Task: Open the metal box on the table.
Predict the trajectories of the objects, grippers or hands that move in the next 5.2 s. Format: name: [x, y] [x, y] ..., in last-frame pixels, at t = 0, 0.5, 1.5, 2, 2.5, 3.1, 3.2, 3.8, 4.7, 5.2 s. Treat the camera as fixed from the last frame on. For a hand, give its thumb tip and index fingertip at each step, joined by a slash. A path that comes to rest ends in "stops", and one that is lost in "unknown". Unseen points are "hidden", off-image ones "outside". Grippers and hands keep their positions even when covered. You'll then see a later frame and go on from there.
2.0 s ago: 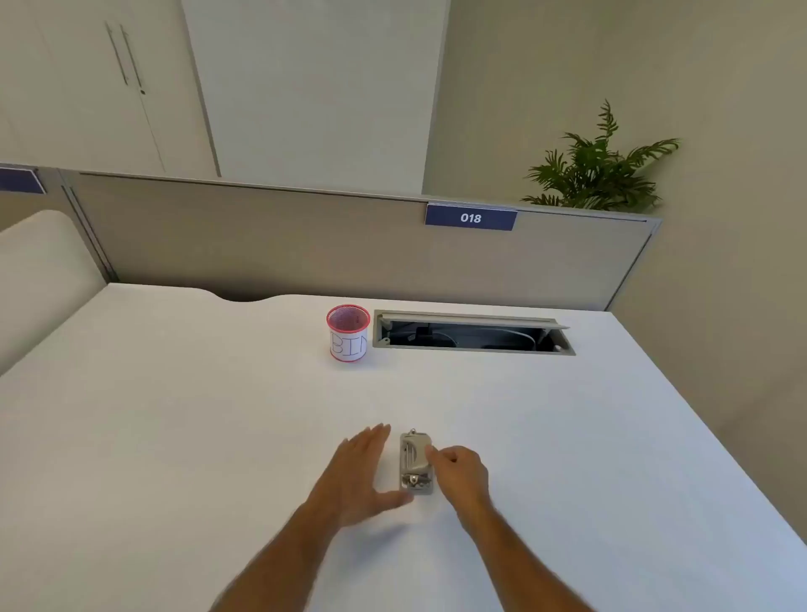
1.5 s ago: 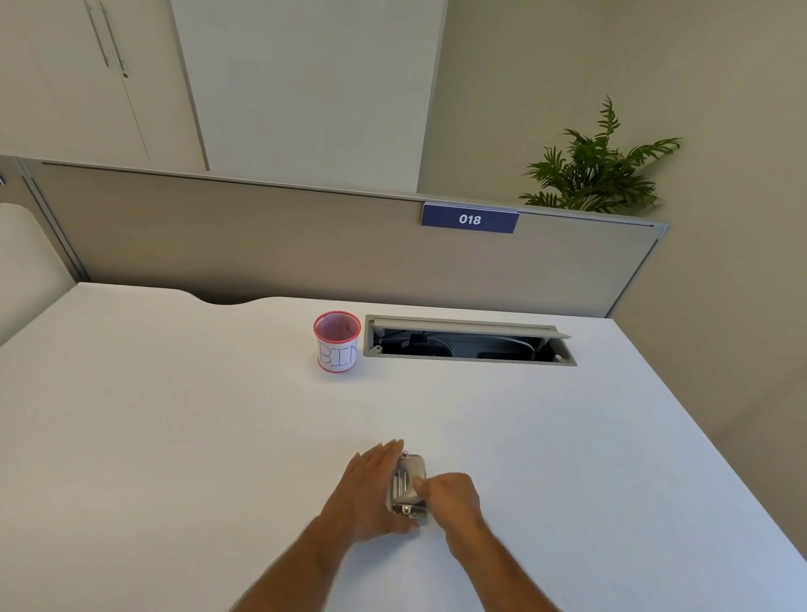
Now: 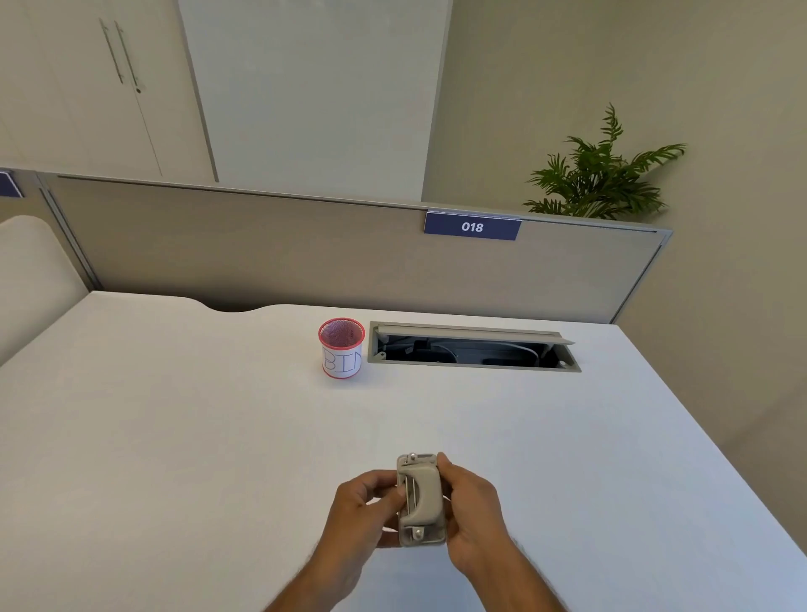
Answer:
metal hole punch (box): [421, 500] [421, 499] [412, 487] [416, 494] [417, 498] [441, 454] stops
left hand: [401, 490]/[415, 485] [402, 493]/[412, 483] [393, 484]/[401, 473] [383, 453]/[406, 472] [384, 467]/[411, 479] [420, 489]/[423, 470] [427, 492]/[423, 464] [418, 501]/[420, 462] [457, 499]/[436, 407] [462, 509]/[438, 413]
right hand: [436, 459]/[414, 470] [438, 456]/[414, 470] [423, 470]/[415, 477] [412, 487]/[413, 486] [414, 492]/[412, 490] [443, 439]/[436, 433] [444, 437]/[437, 432] [443, 438]/[436, 432] [444, 425]/[426, 432] [445, 435]/[409, 445]

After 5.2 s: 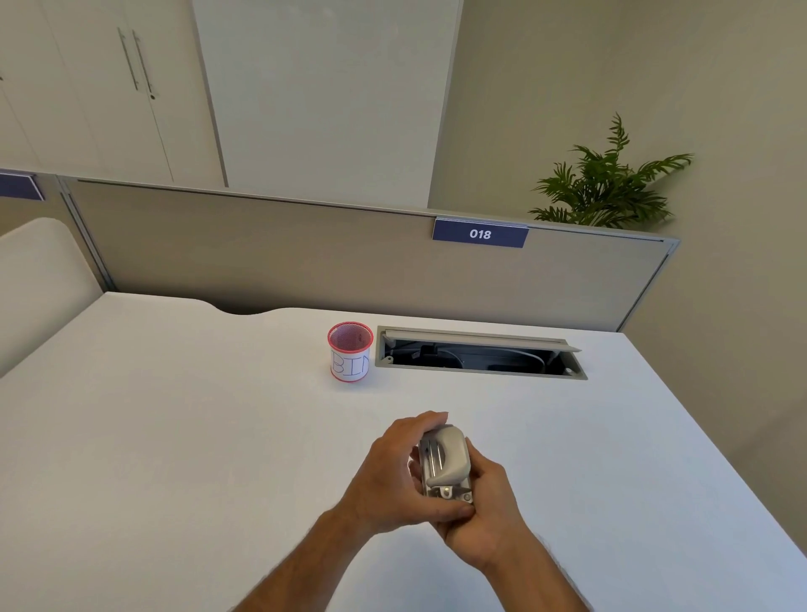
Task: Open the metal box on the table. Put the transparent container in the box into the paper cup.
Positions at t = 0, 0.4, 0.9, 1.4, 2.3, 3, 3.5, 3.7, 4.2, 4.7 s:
metal hole punch (box): [445, 463] [445, 456] [425, 445] [389, 475] [375, 496] [383, 503] stops
transparent plastic tray: hidden hidden [459, 470] [463, 463] [435, 430] [393, 327] [372, 310] [363, 313] [357, 320] [341, 330]
left hand: [471, 512]/[448, 416] [473, 501]/[444, 408] [450, 493]/[427, 401] [407, 517]/[391, 431] [391, 522]/[371, 444] [358, 417]/[324, 384] [359, 408]/[327, 379] stops
right hand: [454, 438]/[418, 448] [450, 438]/[416, 447] [461, 437]/[422, 442] [475, 439]/[436, 442] [455, 408]/[421, 404] [407, 314]/[388, 312] [374, 299]/[377, 293] [360, 303]/[364, 293] [349, 323]/[356, 300] [329, 340]/[341, 306]

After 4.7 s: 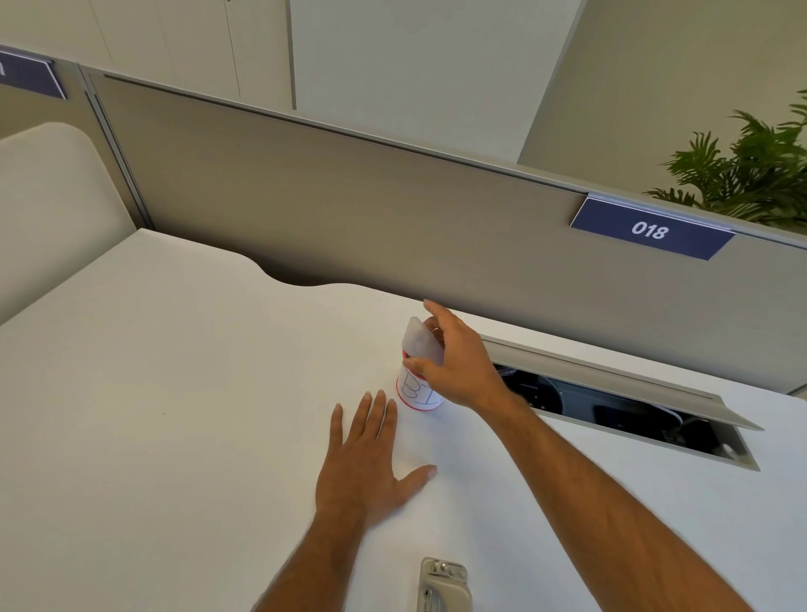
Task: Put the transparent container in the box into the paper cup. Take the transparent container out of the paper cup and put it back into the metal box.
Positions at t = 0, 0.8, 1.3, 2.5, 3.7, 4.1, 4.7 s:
metal hole punch (box): [445, 588] [445, 588] [445, 588] [453, 576] outside outside outside
transparent plastic tray: [421, 343] [455, 321] [526, 381] outside hidden hidden hidden
left hand: [433, 461]/[389, 400] [432, 462]/[388, 403] [417, 482]/[399, 430] outside/[473, 573] outside outside outside
right hand: [404, 358]/[425, 307] [454, 311]/[470, 290] [551, 363]/[504, 348] outside/[556, 595] outside outside outside

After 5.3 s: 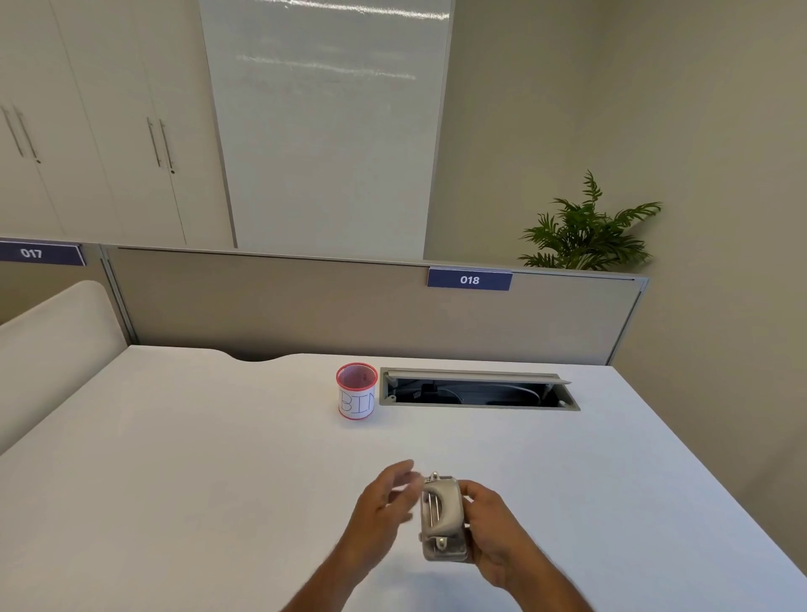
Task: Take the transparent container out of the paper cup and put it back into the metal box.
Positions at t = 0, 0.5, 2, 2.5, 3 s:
metal hole punch (box): [444, 517] [439, 513] [423, 510] [419, 513] [417, 518]
left hand: [425, 488]/[417, 469] [421, 502]/[429, 503] [398, 496]/[397, 485] [391, 527]/[354, 508] [391, 526]/[351, 490]
right hand: [447, 504]/[432, 496] [446, 497]/[430, 491] [429, 504]/[426, 508] [424, 509]/[422, 512] [418, 509]/[420, 512]

